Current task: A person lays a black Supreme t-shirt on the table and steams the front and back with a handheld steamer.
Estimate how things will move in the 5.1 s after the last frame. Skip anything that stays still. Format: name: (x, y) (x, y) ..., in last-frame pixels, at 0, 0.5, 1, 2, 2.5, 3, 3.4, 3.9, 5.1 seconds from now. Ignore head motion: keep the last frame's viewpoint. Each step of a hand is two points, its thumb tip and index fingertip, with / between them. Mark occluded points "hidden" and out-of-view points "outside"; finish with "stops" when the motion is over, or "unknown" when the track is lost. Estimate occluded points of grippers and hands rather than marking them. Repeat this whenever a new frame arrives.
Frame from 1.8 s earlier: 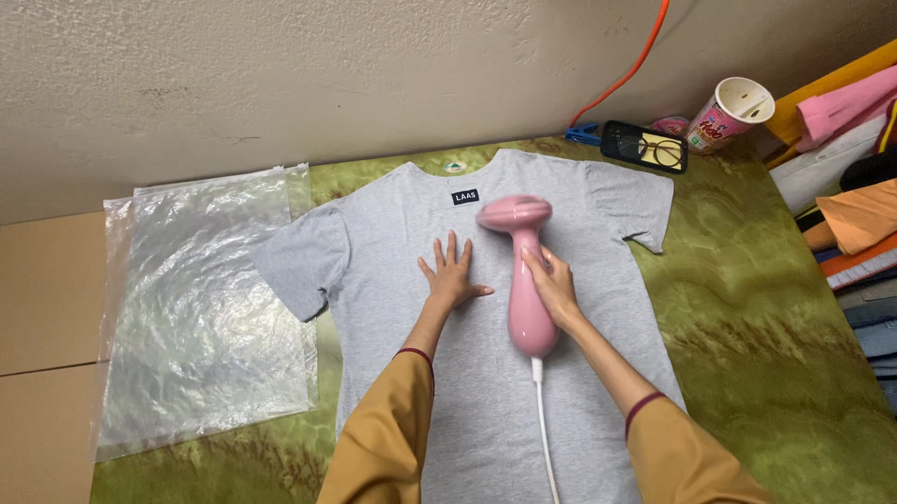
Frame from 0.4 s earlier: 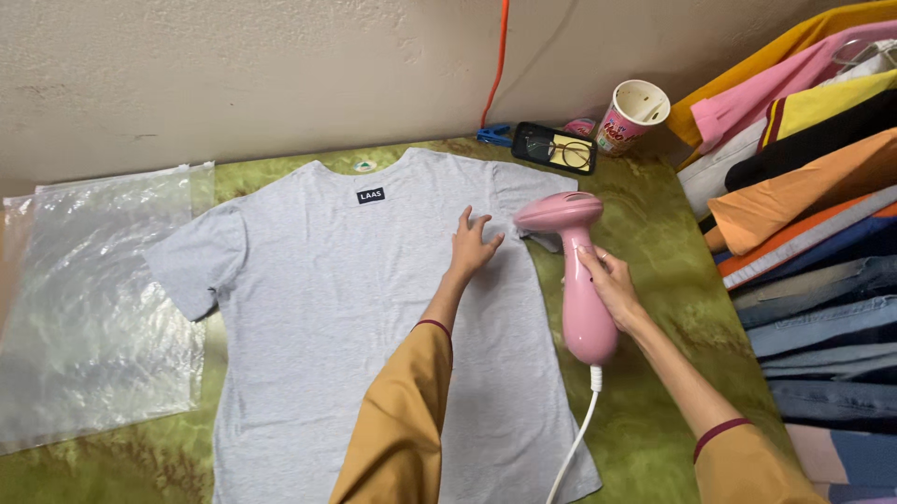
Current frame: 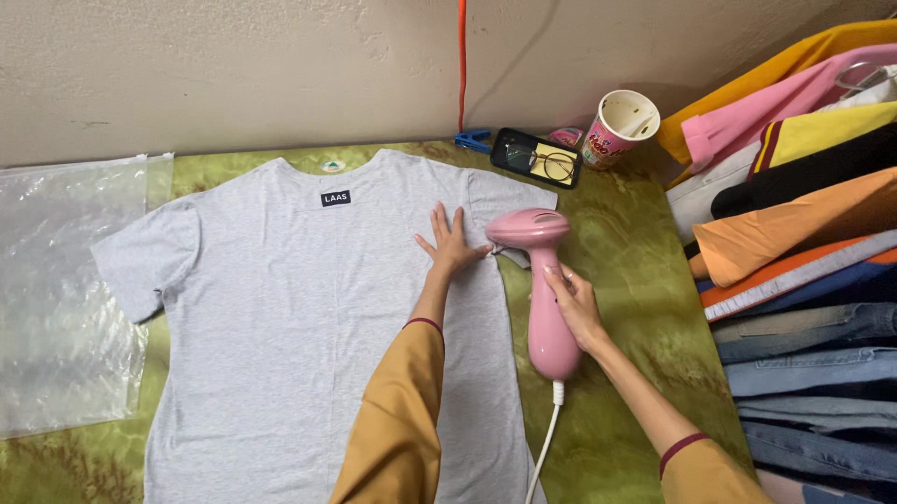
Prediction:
pink handheld garment steamer: (545, 287) (549, 277) (577, 267) (542, 269) (540, 249) (566, 251) (574, 268) (550, 250) (577, 255)
left hand: (491, 251)/(460, 208) (497, 245)/(461, 208) (497, 260)/(464, 208) (495, 269)/(475, 211) (495, 268)/(481, 217) (497, 268)/(467, 210) (494, 270)/(478, 216) stops
right hand: (544, 271)/(544, 258) (543, 264)/(548, 248) (578, 253)/(579, 240) (535, 252)/(538, 239) (543, 228)/(544, 221) (567, 233)/(571, 224) (573, 250)/(575, 238) (547, 229)/(546, 222) (567, 239)/(559, 230)

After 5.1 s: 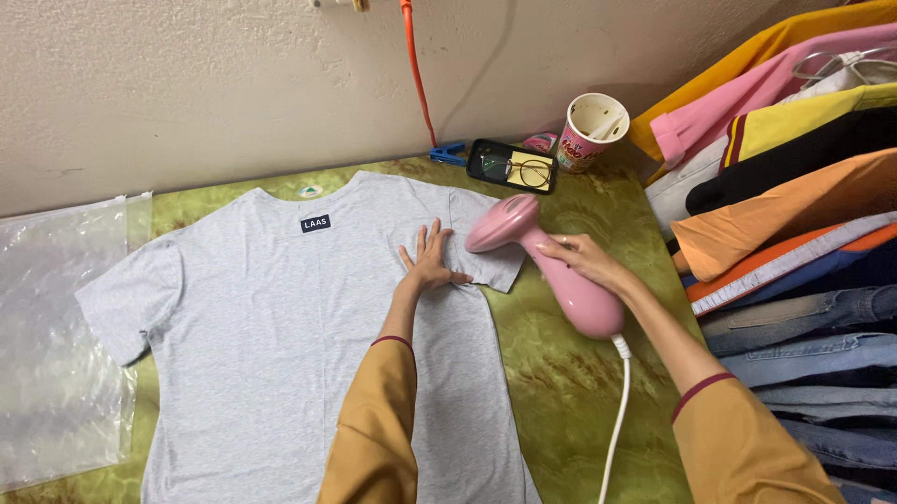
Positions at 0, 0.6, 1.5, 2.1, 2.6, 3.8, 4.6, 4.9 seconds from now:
pink handheld garment steamer: (552, 265) (542, 273) (579, 287) (558, 259) (614, 294) outside outside outside
left hand: (471, 283)/(453, 233) (469, 286)/(451, 234) (463, 269)/(448, 240) (464, 269)/(448, 240) (456, 256)/(445, 237) outside outside outside
right hand: (540, 250)/(534, 240) (529, 265)/(523, 254) (571, 279)/(564, 266) (547, 237)/(545, 227) (600, 271)/(602, 260) outside/(216, 482) outside outside

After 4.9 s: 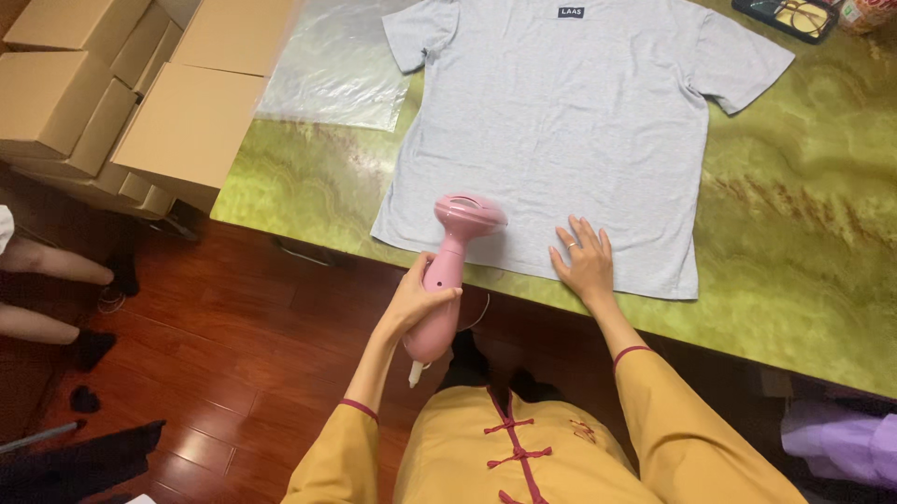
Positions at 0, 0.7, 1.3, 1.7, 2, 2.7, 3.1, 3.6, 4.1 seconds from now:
pink handheld garment steamer: (446, 274) (452, 293) (463, 250) (461, 243) (474, 217) (484, 194) (487, 161) (490, 145) (494, 126)
left hand: (460, 293)/(445, 264) (477, 289)/(457, 285) (488, 241)/(468, 239) (489, 234)/(464, 237) (497, 208)/(475, 211) (503, 188)/(482, 193) (506, 146)/(487, 157) (509, 129)/(491, 138) (514, 110)/(494, 123)
right hand: (551, 249)/(557, 230) (549, 248)/(566, 213) (545, 250)/(565, 214) (543, 256)/(565, 217) (550, 226)/(570, 196) (549, 205)/(558, 176) (545, 194)/(560, 156) (545, 195)/(557, 157) (555, 147)/(572, 111)

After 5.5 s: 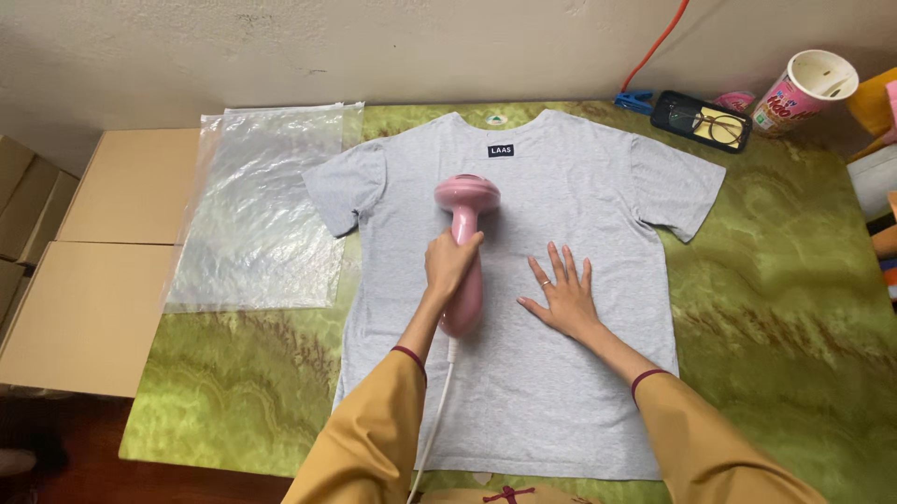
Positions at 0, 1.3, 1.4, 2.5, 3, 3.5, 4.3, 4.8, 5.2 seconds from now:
pink handheld garment steamer: (464, 249) (457, 184) (452, 187) (426, 158) (414, 167) (394, 177) (411, 209) (413, 220) (421, 237)
left hand: (483, 234)/(461, 240) (475, 168)/(457, 180) (470, 168)/(451, 181) (441, 137)/(422, 152) (429, 148)/(413, 165) (406, 157)/(392, 172) (427, 190)/(413, 205) (433, 200)/(417, 212) (442, 225)/(424, 234)
right hand: (519, 302)/(529, 259) (528, 228)/(537, 202) (524, 217)/(537, 199) (501, 197)/(512, 175) (502, 196)/(512, 174) (502, 197)/(512, 175) (501, 197)/(512, 176) (501, 197)/(512, 176) (507, 208)/(512, 188)

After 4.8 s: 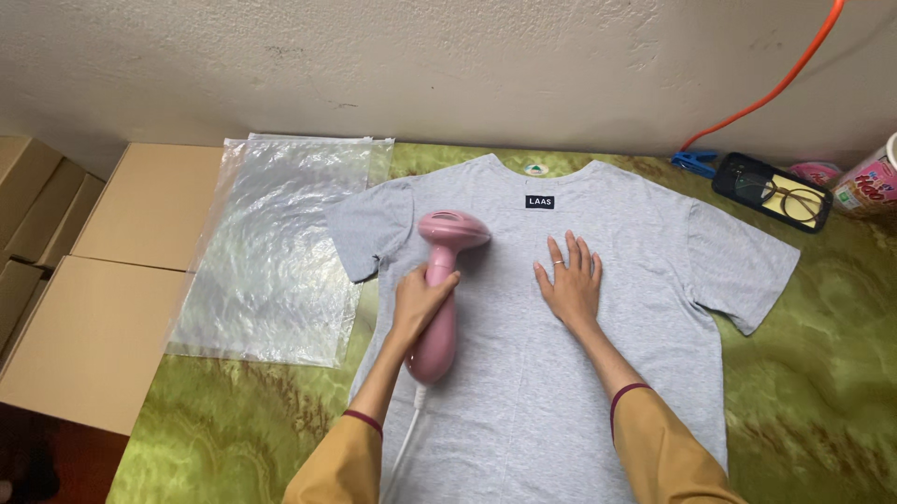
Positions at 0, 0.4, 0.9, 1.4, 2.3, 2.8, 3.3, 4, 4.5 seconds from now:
pink handheld garment steamer: (437, 290) (445, 315) (442, 357) (430, 413) (424, 467) (430, 483) outside outside outside
left hand: (461, 273)/(441, 279) (470, 307)/(448, 309) (472, 348)/(445, 348) (461, 406)/(434, 401) (455, 467)/(432, 456) (460, 477)/(436, 463) (459, 497)/(439, 480) outside outside
right hand: (536, 266)/(550, 241) (542, 277)/(549, 254) (519, 335)/(534, 304) (520, 399)/(542, 361) (519, 422)/(537, 380) (546, 493)/(560, 447) outside/(576, 483) outside/(571, 485) outside/(570, 495)

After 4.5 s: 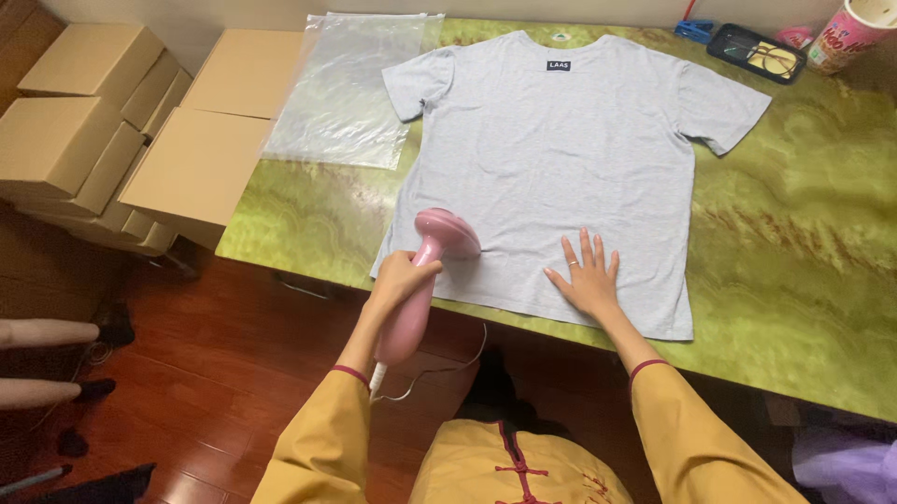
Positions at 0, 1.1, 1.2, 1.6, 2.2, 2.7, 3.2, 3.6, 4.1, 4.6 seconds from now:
pink handheld garment steamer: (419, 280) (403, 280) (402, 279) (412, 276) (419, 285) (393, 298) (374, 302) (352, 301) (378, 295) (400, 283)
left hand: (445, 269)/(426, 276) (422, 272)/(411, 275) (420, 268)/(410, 272) (433, 265)/(421, 269) (445, 276)/(423, 280) (419, 292)/(402, 292) (401, 306)/(388, 301) (371, 305)/(364, 295) (399, 290)/(388, 289) (419, 270)/(403, 277)
right hand: (547, 272)/(564, 240) (470, 267)/(498, 227) (459, 277)/(493, 227) (450, 304)/(477, 232) (487, 278)/(506, 236) stops

